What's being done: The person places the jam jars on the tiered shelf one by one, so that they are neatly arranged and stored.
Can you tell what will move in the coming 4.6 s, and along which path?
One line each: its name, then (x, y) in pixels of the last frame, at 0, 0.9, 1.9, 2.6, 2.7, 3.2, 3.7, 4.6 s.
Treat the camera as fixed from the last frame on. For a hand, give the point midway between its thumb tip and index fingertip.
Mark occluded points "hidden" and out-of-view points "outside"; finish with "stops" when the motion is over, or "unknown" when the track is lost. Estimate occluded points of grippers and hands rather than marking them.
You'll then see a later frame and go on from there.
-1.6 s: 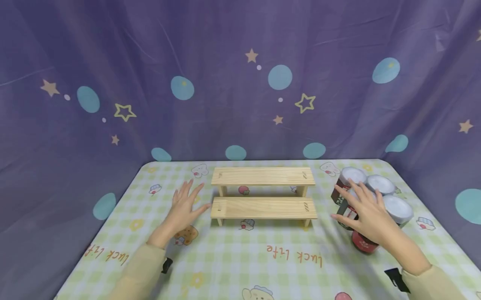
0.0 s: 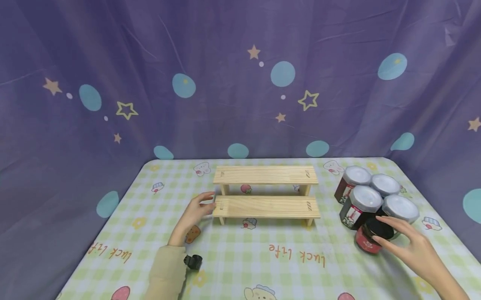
small red jar with black lid: (374, 234) (373, 235) (363, 233) (341, 216) (338, 215) (314, 199) (289, 185) (257, 170)
right hand: (370, 226) (369, 228) (358, 229) (336, 213) (333, 210) (310, 195) (284, 180) (250, 165)

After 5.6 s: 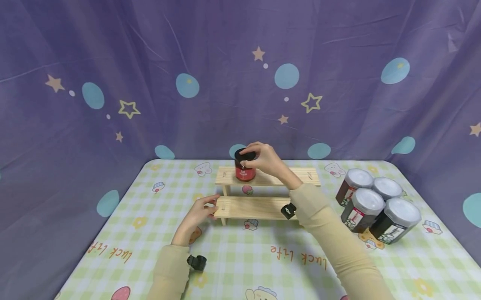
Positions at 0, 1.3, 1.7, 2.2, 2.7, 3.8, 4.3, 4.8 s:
right hand: (235, 159) (247, 161) (262, 173) (298, 185) (338, 192) (393, 204) (397, 208) (394, 210)

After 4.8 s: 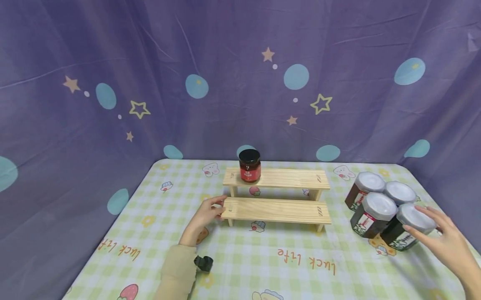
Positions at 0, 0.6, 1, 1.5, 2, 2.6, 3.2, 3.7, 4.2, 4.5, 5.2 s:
dark hexagonal jar with silver lid: (407, 227) (407, 227) (407, 227) (407, 227) (407, 227) (410, 228) (421, 224) (426, 218) (415, 215) (403, 211) (364, 199)
right hand: (407, 215) (404, 215) (403, 215) (403, 217) (403, 216) (405, 215) (419, 211) (424, 203) (412, 199) (399, 195) (356, 183)

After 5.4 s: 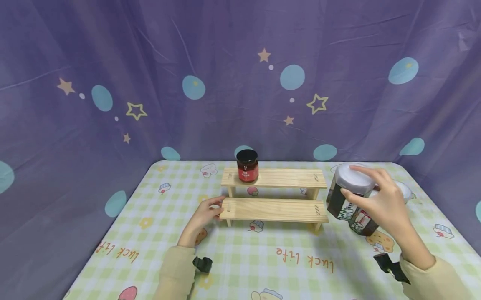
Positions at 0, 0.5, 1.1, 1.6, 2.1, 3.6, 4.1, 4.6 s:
dark hexagonal jar with silver lid: (349, 193) (329, 185) (310, 172) (297, 167) (283, 164) (275, 163) stops
right hand: (342, 179) (322, 173) (301, 159) (287, 156) (272, 153) (268, 153) (277, 155) (286, 163)

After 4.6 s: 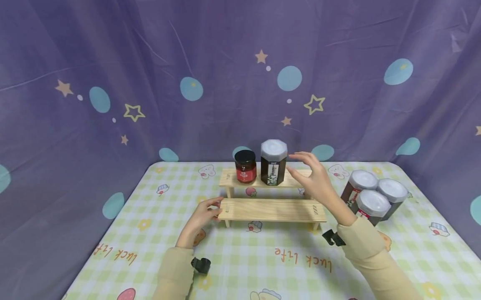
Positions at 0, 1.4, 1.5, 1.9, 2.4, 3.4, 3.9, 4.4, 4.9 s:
right hand: (284, 163) (328, 182) (330, 184) (340, 190) (352, 195) (365, 204) (368, 206) stops

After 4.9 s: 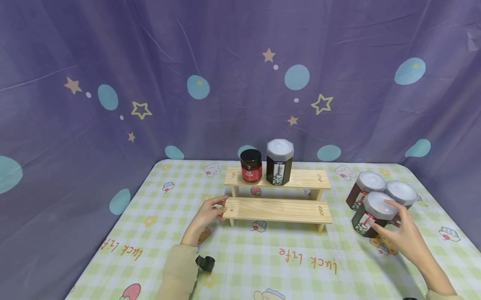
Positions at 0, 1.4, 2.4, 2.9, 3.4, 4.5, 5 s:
silver-lidded hexagonal jar with red-trimmed label: (374, 215) (374, 215) (366, 208) (361, 199) (353, 191) (330, 173) (320, 167)
right hand: (373, 211) (372, 208) (363, 199) (358, 190) (349, 182) (327, 164) (317, 157)

